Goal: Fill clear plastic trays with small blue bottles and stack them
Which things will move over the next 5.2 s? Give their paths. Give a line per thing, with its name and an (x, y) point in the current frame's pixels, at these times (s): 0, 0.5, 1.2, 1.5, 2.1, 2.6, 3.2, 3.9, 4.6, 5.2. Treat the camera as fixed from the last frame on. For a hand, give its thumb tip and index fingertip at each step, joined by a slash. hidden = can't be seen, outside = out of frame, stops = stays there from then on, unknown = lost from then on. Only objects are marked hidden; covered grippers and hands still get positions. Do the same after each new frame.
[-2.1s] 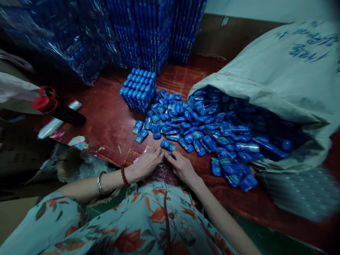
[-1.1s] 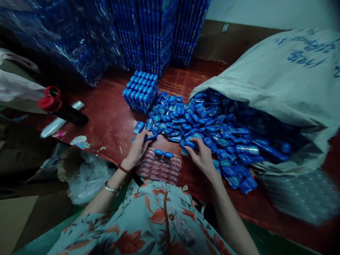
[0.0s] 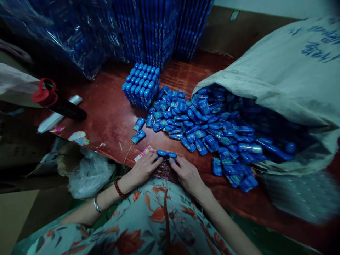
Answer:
small blue bottle: (139, 137) (139, 137) (140, 136) (138, 143) (158, 156) (161, 156) (163, 153) stops
small blue bottle: (188, 144) (188, 144) (189, 145) (180, 165) (174, 162) (168, 158) (174, 157) stops
small blue bottle: (139, 124) (139, 124) (139, 124) (139, 124) (139, 124) (139, 124) (139, 124) (141, 128) (162, 160) (163, 159)
small blue bottle: hidden hidden hidden hidden hidden hidden (189, 139) (175, 162) hidden hidden
left hand: (156, 164)/(164, 159) (159, 158)/(165, 154) (140, 139)/(139, 132) (139, 146)/(138, 141) (157, 158)/(161, 155) (159, 159)/(161, 159) (152, 151)/(157, 141) (141, 130)/(142, 124) (156, 159)/(163, 156) (160, 157)/(165, 156)
right hand: (174, 165)/(166, 160) (173, 159)/(164, 151) (191, 152)/(191, 144) (187, 168)/(184, 162) (174, 162)/(167, 158) (170, 161)/(167, 157) (192, 145)/(185, 137) (181, 168)/(179, 161) (172, 164)/(169, 158) (164, 160)/(164, 155)

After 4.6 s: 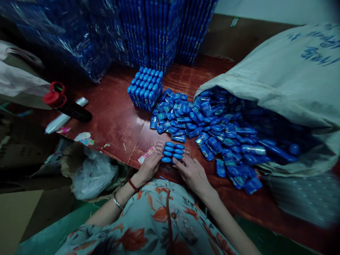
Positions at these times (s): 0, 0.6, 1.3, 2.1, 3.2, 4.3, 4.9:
small blue bottle: hidden (179, 138) (177, 138) (182, 165) (174, 168) stops
small blue bottle: hidden hidden hidden hidden hidden (155, 163) (164, 168)
left hand: (160, 159)/(166, 156) (163, 158)/(168, 157) (163, 131)/(163, 125) (159, 166)/(164, 159) (172, 132)/(178, 129) (150, 162)/(148, 154) (160, 173)/(166, 169)
right hand: (176, 165)/(172, 159) (168, 161)/(167, 156) (182, 139)/(177, 134) (188, 171)/(186, 164) (183, 139)/(177, 130) (185, 178)/(183, 170) (177, 176)/(170, 171)

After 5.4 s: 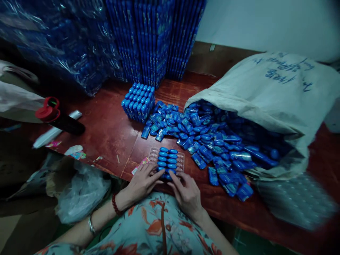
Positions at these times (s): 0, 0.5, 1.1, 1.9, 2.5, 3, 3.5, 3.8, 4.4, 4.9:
clear plastic tray: (166, 165) (167, 160) (161, 173) stops
small blue bottle: (161, 175) (158, 179) (153, 184) stops
small blue bottle: (169, 176) (167, 181) (163, 187) stops
small blue bottle: hidden hidden hidden hidden (147, 150) (148, 152) (147, 155) (149, 157) stops
left hand: (160, 179)/(166, 169) (166, 156)/(165, 143) (155, 135)/(156, 128) (158, 135)/(162, 130) (147, 150)/(147, 148) (146, 151)/(148, 144) (146, 160)/(147, 151) (139, 159)/(145, 155) (150, 157)/(153, 156) (161, 144)/(164, 137)
right hand: (171, 181)/(169, 169) (171, 159)/(173, 146) (174, 136)/(169, 129) (172, 144)/(172, 138) (187, 163)/(184, 157) (187, 166)/(186, 161) (182, 164)/(181, 164) (184, 162)/(179, 162) (179, 162)/(176, 161) (170, 151)/(169, 146)

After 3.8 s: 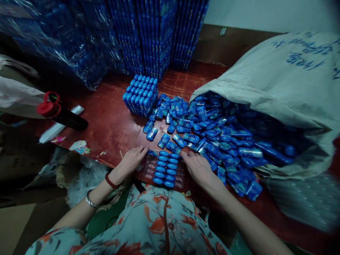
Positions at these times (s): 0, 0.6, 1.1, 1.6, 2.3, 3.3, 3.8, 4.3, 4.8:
small blue bottle: hidden hidden hidden (148, 132) hidden (150, 155) stops
small blue bottle: (173, 147) (173, 147) (171, 146) (203, 155) hidden (181, 164) stops
small blue bottle: hidden hidden hidden hidden (152, 134) (153, 135) (142, 164) (145, 161) (149, 159)
small blue bottle: hidden hidden hidden (180, 140) (180, 140) (181, 138) (189, 173) (185, 165) (181, 158)
left hand: (141, 154)/(148, 151) (153, 152)/(156, 152) (164, 139)/(168, 132) (150, 135)/(151, 132) (148, 159)/(155, 156) (151, 137)/(151, 133) (138, 166)/(137, 159) (150, 167)/(154, 165) (147, 132)/(148, 128)
right hand: (188, 158)/(184, 158) (183, 158)/(180, 157) (173, 147)/(173, 142) (202, 153)/(201, 150) (184, 171)/(177, 166) (182, 141)/(185, 137) (194, 178)/(191, 173) (181, 173)/(176, 172) (183, 147)/(175, 140)

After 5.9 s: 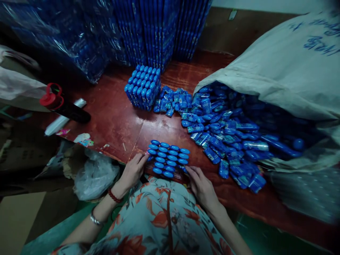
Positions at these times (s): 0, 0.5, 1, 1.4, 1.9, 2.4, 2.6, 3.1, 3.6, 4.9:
clear plastic tray: (166, 160) (166, 160) (166, 160) (166, 160) (166, 160) (166, 160) (166, 160) (166, 160) (166, 160) (167, 149)
small blue bottle: (165, 145) (165, 145) (165, 145) (165, 145) (165, 145) (165, 145) (165, 145) (165, 145) (165, 145) (164, 135)
small blue bottle: (174, 148) (174, 148) (174, 148) (174, 148) (174, 148) (174, 148) (174, 148) (174, 148) (174, 148) (173, 137)
small blue bottle: (163, 149) (163, 149) (163, 149) (163, 149) (163, 149) (163, 149) (163, 149) (163, 149) (163, 149) (164, 139)
small blue bottle: (173, 153) (173, 153) (173, 153) (173, 153) (173, 153) (173, 153) (173, 153) (173, 153) (173, 153) (173, 142)
small blue bottle: (161, 154) (161, 154) (161, 154) (161, 154) (161, 154) (161, 154) (161, 154) (161, 154) (161, 154) (162, 144)
small blue bottle: (172, 158) (172, 158) (172, 158) (172, 158) (172, 158) (172, 158) (172, 158) (172, 158) (172, 158) (172, 146)
small blue bottle: (160, 160) (160, 160) (160, 160) (160, 160) (160, 160) (160, 160) (160, 160) (160, 160) (160, 160) (162, 149)
small blue bottle: (171, 164) (171, 164) (171, 164) (171, 164) (171, 164) (171, 164) (171, 164) (171, 164) (171, 164) (172, 151)
small blue bottle: (159, 165) (159, 165) (159, 165) (159, 165) (159, 165) (159, 165) (159, 165) (159, 165) (159, 165) (160, 155)
small blue bottle: (170, 169) (170, 169) (170, 169) (170, 169) (170, 169) (170, 169) (170, 169) (170, 169) (170, 169) (170, 157)
small blue bottle: (157, 171) (157, 171) (157, 171) (157, 171) (157, 171) (157, 171) (157, 171) (157, 171) (157, 171) (159, 160)
small blue bottle: (168, 174) (168, 174) (168, 174) (168, 174) (168, 174) (168, 174) (168, 174) (168, 174) (168, 174) (169, 163)
small blue bottle: (155, 142) (155, 142) (155, 142) (155, 142) (155, 142) (155, 142) (155, 142) (155, 142) hidden (154, 134)
small blue bottle: (184, 151) (184, 151) (184, 151) (184, 151) (184, 151) (184, 151) (184, 151) (184, 151) (184, 151) (183, 139)
small blue bottle: (153, 147) (153, 147) (153, 147) (153, 147) (153, 147) (153, 147) (153, 147) (153, 147) hidden (154, 138)
small blue bottle: (184, 156) (184, 156) (184, 156) (184, 156) (184, 156) (184, 156) (184, 156) (184, 156) (184, 156) (183, 143)
small blue bottle: (152, 152) (152, 152) (152, 152) (152, 152) (152, 152) (152, 152) (152, 152) (152, 152) (152, 152) (153, 142)
small blue bottle: (183, 161) (183, 161) (183, 161) (183, 161) (183, 161) (183, 161) (183, 161) (183, 161) (183, 161) (182, 148)
small blue bottle: (149, 158) hidden hidden hidden (153, 145) stops
small blue bottle: (183, 169) (183, 162) (183, 155) stops
small blue bottle: hidden hidden hidden hidden (137, 143) (151, 151) stops
small blue bottle: hidden hidden hidden (204, 143) (187, 164) (181, 161) (181, 160) (182, 157) stops
left hand: (143, 162)/(152, 155) (147, 162)/(157, 155) (181, 128)/(184, 126) (196, 128)/(204, 127) (136, 143)/(131, 139) (147, 154)/(154, 150) (152, 155)/(157, 154) (154, 135)/(160, 131) (187, 123)/(196, 121) (151, 163)/(156, 162)
right hand: (191, 175)/(184, 167) (182, 168)/(175, 165) (203, 136)/(209, 132) (202, 146)/(205, 139) (193, 168)/(190, 163) (187, 165)/(181, 163) (183, 163)/(178, 163) (207, 146)/(199, 137) (207, 144)/(202, 138) (181, 169)/(177, 161)

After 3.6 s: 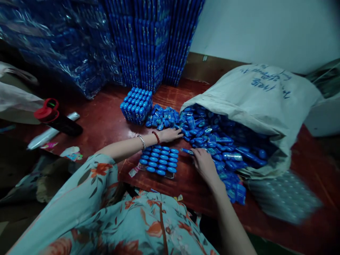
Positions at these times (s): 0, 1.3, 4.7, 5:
clear plastic tray: (159, 160) (158, 161) (133, 83) (133, 83)
bunch of small blue bottles: (163, 117) (163, 117) (161, 118) (161, 127)
left hand: (176, 137)/(183, 135) (142, 176)/(147, 175) (161, 115)/(162, 109) (162, 120)/(162, 113)
right hand: (193, 156)/(189, 151) (171, 181)/(167, 173) (161, 104)/(161, 103) (161, 113)/(160, 112)

